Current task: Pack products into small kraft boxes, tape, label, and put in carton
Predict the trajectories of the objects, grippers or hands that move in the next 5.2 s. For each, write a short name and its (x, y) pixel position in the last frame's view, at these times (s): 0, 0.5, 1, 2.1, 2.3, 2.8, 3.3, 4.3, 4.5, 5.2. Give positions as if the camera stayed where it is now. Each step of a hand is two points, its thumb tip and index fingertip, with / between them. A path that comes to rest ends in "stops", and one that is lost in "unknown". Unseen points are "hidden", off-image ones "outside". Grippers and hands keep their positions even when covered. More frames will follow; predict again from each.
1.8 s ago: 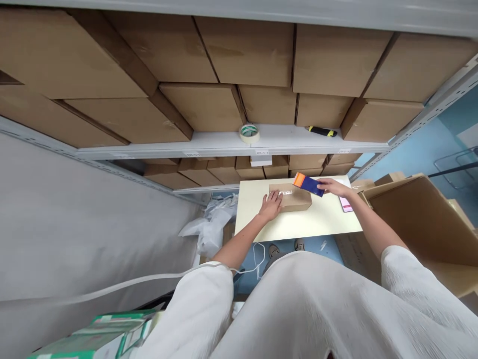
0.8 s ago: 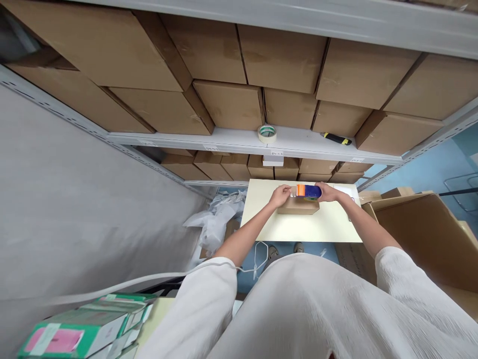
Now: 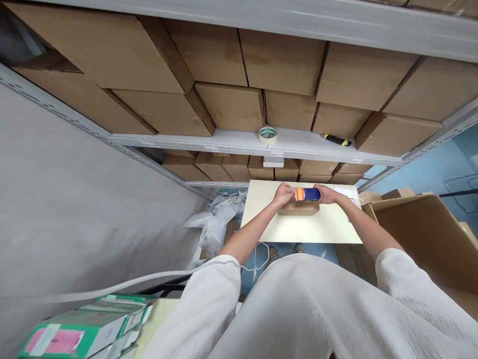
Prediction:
orange and blue tape dispenser: (307, 194) (305, 193) (306, 193) (300, 191) (301, 192) (301, 193) (302, 194) (329, 197) (332, 197) (342, 197)
left hand: (294, 197)/(290, 188) (289, 193)/(284, 185) (269, 196)/(264, 187) (278, 199)/(274, 191) (277, 199)/(274, 193) (286, 204)/(285, 184) (287, 209)/(287, 186) stops
right hand: (317, 203)/(314, 194) (316, 202)/(313, 194) (317, 200)/(314, 192) (307, 199)/(308, 192) (309, 199)/(308, 191) (309, 199)/(308, 191) (315, 198)/(309, 192) (340, 202)/(336, 196) (343, 203)/(339, 197) (353, 202)/(348, 197)

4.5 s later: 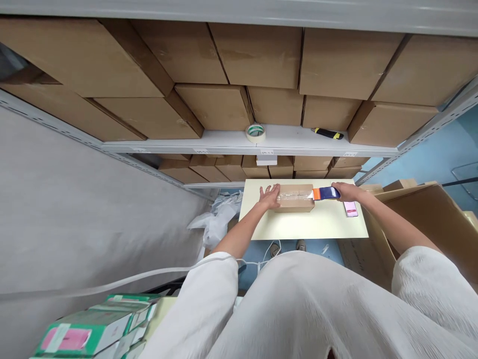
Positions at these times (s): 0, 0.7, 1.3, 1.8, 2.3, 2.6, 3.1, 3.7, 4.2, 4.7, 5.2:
orange and blue tape dispenser: (326, 193) (337, 193) (322, 194) (319, 193) (324, 196) (332, 200) (327, 199) (328, 205) (328, 205) (325, 202) (327, 200)
left hand: (280, 207)/(281, 185) (280, 207)/(282, 185) (280, 207)/(282, 185) (280, 207)/(282, 184) (280, 207)/(281, 184) (280, 207)/(282, 184) (280, 207)/(282, 185) (284, 208)/(289, 193) (279, 212)/(282, 193) (277, 211)/(278, 196) (284, 216)/(289, 206)
right hand: (338, 199)/(333, 193) (348, 197)/(344, 192) (328, 200)/(326, 191) (324, 197)/(324, 191) (329, 205)/(329, 196) (331, 197)/(336, 201) (328, 206)/(331, 203) (305, 201)/(304, 194) (298, 209)/(298, 195) (326, 205)/(329, 202) (330, 207)/(330, 206)

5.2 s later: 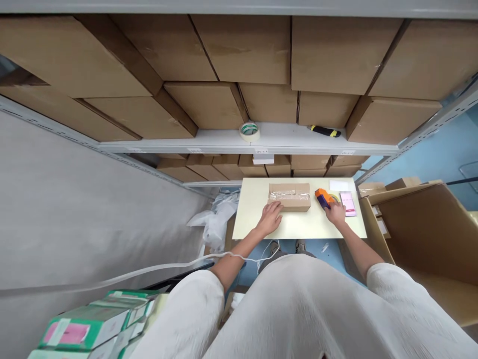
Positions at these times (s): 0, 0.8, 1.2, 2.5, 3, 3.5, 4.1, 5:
orange and blue tape dispenser: (325, 199) (289, 135) (293, 132) stops
white label: (338, 185) (338, 185) (338, 185) (338, 185) (337, 181) (345, 179) (341, 179) (337, 173)
left hand: (279, 216)/(285, 206) (288, 210)/(294, 201) (298, 206)/(306, 200) (334, 200)/(336, 196) (333, 195)/(334, 192) (344, 184)/(341, 180) (332, 185)/(333, 181) (327, 175)/(324, 172)
right hand: (327, 207)/(328, 205) (296, 139)/(296, 135) (317, 154)/(315, 153) (331, 185)/(335, 185) (341, 181)/(340, 182) (348, 181)/(350, 181) (357, 181)/(357, 182) (367, 184)/(366, 184)

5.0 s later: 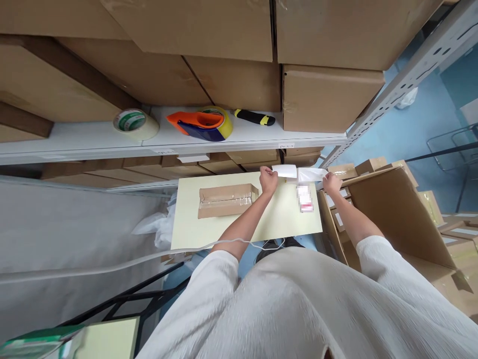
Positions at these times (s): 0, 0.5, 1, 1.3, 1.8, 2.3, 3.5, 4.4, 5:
small kraft box: (228, 200) (228, 200) (228, 200) (228, 200) (228, 200) (228, 200) (228, 200) (237, 214) (257, 227)
white label: (285, 172) (292, 180) (271, 186) (259, 193) (229, 203) (219, 206) (224, 204) (233, 212) (255, 227)
label backing paper: (311, 175) hidden hidden hidden (298, 180) stops
left hand: (275, 175)/(270, 171) (280, 177)/(274, 174) (259, 189)/(253, 181) (243, 193)/(240, 187) (215, 205)/(210, 196) (205, 210)/(198, 198) (214, 214)/(222, 201) (220, 233)/(224, 198) (235, 241)/(254, 214)
right hand: (325, 178)/(325, 177) (302, 186)/(302, 180) (287, 185)/(287, 185) (274, 192)/(277, 191) (244, 201)/(248, 196) (236, 205)/(239, 197) (226, 211)/(230, 200) (241, 232)/(245, 201) (263, 249)/(266, 215)

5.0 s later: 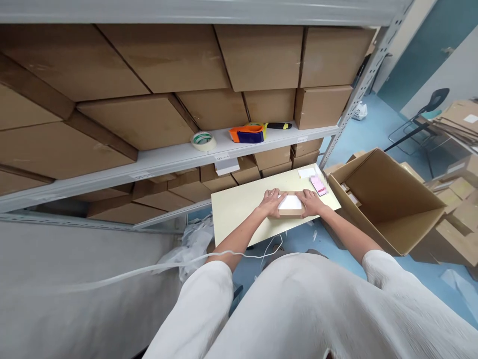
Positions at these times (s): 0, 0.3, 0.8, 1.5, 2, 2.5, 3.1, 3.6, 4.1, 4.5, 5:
small kraft box: (291, 204) (318, 203) (387, 201) (391, 197) (388, 204) (378, 213) (365, 220) (370, 215) (388, 204) hidden hidden
white label: (291, 202) (317, 201) (385, 198) (391, 197) (390, 205) (379, 214) (365, 220) (371, 215) (388, 204) hidden hidden
left hand: (278, 217)/(287, 192) (305, 213)/(317, 190) (366, 206)/(388, 186) (374, 195)/(389, 186) (372, 199)/(378, 192) (365, 207)/(372, 205) (356, 214)/(363, 211) (363, 207)/(369, 205) (376, 194)/(381, 190) (376, 193)/(381, 186) (358, 203)/(357, 190)
right hand: (301, 218)/(296, 192) (327, 219)/(324, 191) (389, 219)/(397, 191) (390, 212)/(399, 198) (382, 209)/(394, 212) (369, 212)/(378, 221) (357, 220)/(363, 227) (363, 217)/(365, 219) (387, 205)/(387, 205) (393, 203)/(390, 202) (371, 199)/(366, 197)

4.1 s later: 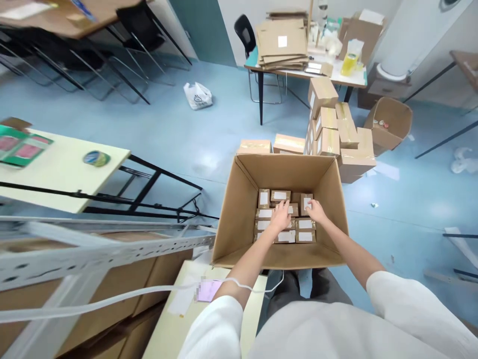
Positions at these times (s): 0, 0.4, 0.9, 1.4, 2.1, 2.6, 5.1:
left hand: (289, 215)/(289, 200) (285, 241)/(282, 221) (277, 314)/(260, 295) outside outside outside unknown
right hand: (308, 207)/(307, 204) (309, 222)/(306, 220) (286, 272)/(281, 271) outside outside outside outside

